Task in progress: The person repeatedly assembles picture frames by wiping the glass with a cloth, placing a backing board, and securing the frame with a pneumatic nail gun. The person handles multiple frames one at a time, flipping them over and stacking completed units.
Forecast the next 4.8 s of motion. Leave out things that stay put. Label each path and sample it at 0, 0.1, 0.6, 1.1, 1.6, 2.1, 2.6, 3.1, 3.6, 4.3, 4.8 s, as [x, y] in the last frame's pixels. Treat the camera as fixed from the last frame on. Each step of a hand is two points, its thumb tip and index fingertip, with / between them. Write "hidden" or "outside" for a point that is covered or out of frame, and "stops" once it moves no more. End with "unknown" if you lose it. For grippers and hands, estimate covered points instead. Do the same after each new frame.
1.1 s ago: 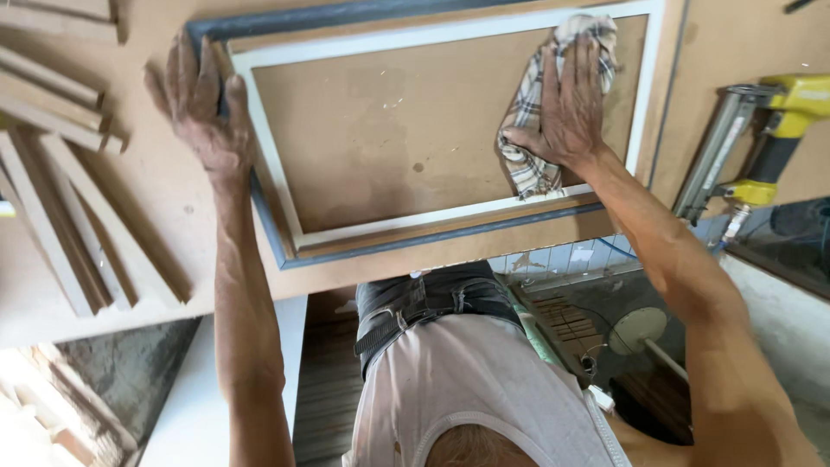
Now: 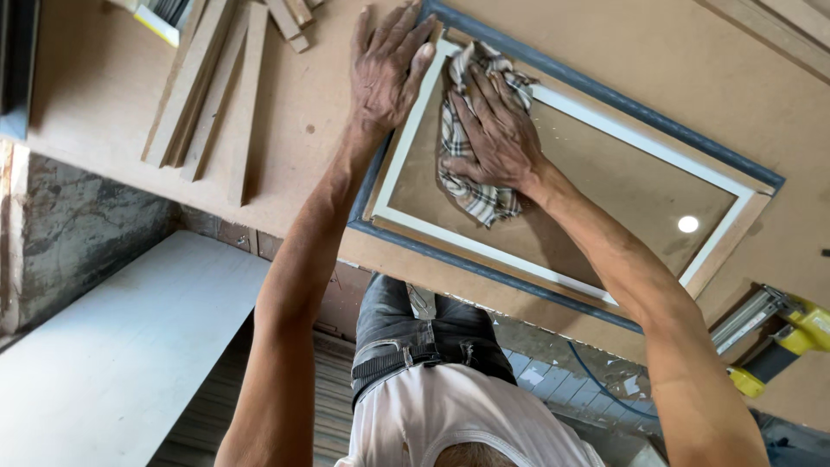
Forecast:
plaid cloth: [477, 136] [460, 137] [536, 247] [519, 178] [437, 178] [642, 241] [613, 264] [547, 212] [748, 194] outside outside
right hand: [448, 166]/[461, 91] [424, 165]/[427, 99] [530, 268]/[503, 251] [489, 181]/[513, 136] [403, 209]/[421, 138] [600, 206]/[673, 166] [589, 244]/[652, 235] [509, 203]/[558, 149] [771, 185]/[793, 172] outside outside

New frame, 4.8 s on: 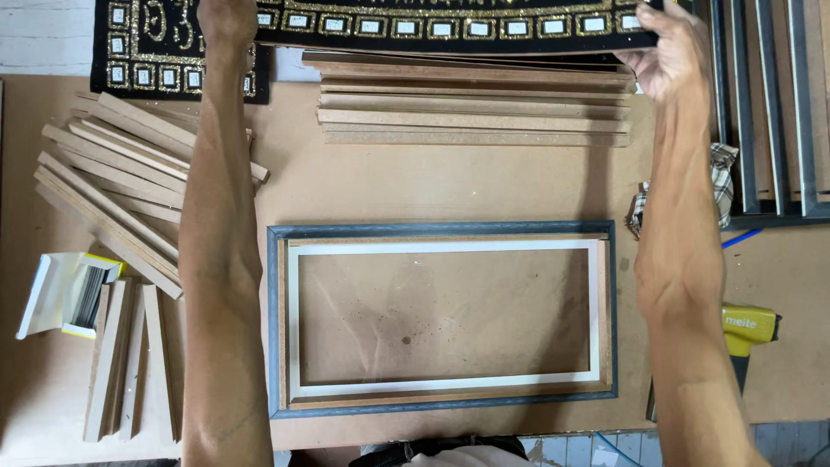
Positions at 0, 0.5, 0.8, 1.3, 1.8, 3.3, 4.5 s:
backing board with black and gold calligraphy front: [447, 16] [487, 133] [463, 168] [428, 266] [424, 276] [428, 286] [437, 299]
right hand: [635, 7]/outside [680, 169]/[705, 143] [726, 224]/[680, 205] [597, 309]/[613, 276] [578, 323]/[608, 294] [590, 352]/[615, 305] [453, 321]/[468, 247]

